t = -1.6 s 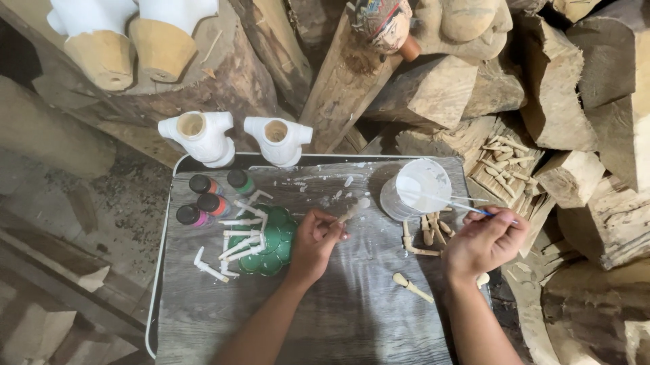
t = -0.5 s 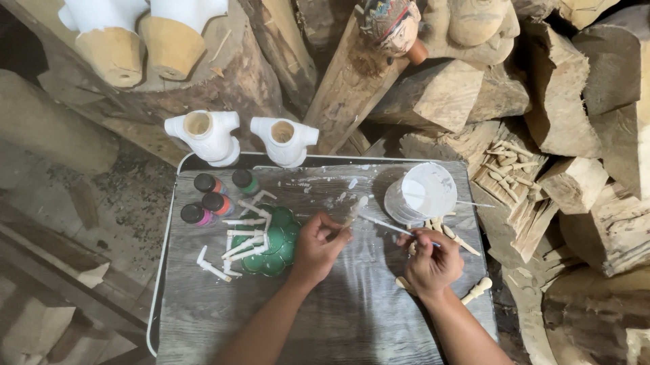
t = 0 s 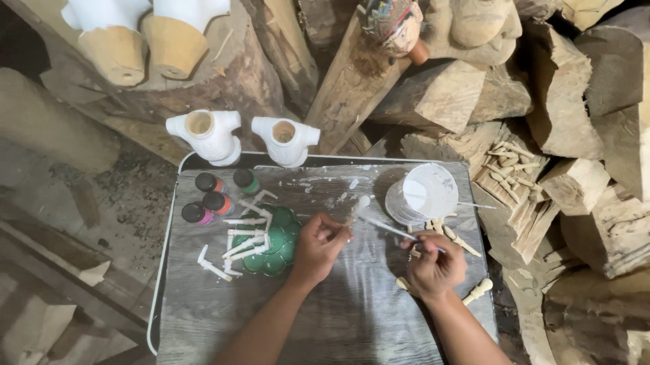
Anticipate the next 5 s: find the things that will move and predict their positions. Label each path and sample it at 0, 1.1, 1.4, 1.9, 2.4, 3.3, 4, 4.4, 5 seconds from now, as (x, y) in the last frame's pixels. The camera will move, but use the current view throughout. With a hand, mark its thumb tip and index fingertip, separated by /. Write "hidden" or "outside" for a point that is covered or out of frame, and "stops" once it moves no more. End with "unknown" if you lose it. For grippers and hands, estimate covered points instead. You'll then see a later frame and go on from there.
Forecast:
thin paintbrush: (401, 233) (400, 227) (402, 229) (387, 237) (391, 242) (394, 241) (397, 236) (406, 232) (406, 232)
right hand: (429, 246)/(423, 242) (429, 245)/(421, 246) (432, 249)/(428, 244) (420, 258)/(413, 252) (422, 266)/(417, 258) (425, 266)/(420, 256) (428, 260)/(425, 253) (439, 254)/(433, 248) (439, 255)/(433, 250)

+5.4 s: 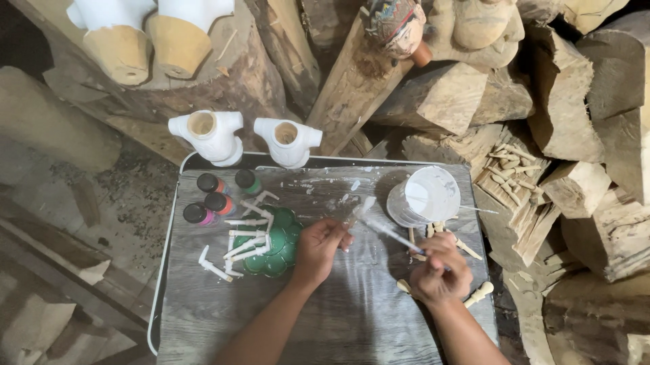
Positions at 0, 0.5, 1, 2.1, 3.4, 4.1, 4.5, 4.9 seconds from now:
left hand: (348, 224)/(349, 237) (342, 224)/(342, 241) (339, 223)/(339, 242) (341, 224)/(342, 238) (343, 225)/(343, 237) (342, 226)/(344, 228) stops
right hand: (435, 266)/(430, 260) (433, 256)/(431, 251) (425, 269)/(420, 259) (433, 257)/(427, 251) (429, 259)/(418, 258) (439, 253)/(434, 250) (429, 256)/(423, 252) (428, 259)/(423, 253)

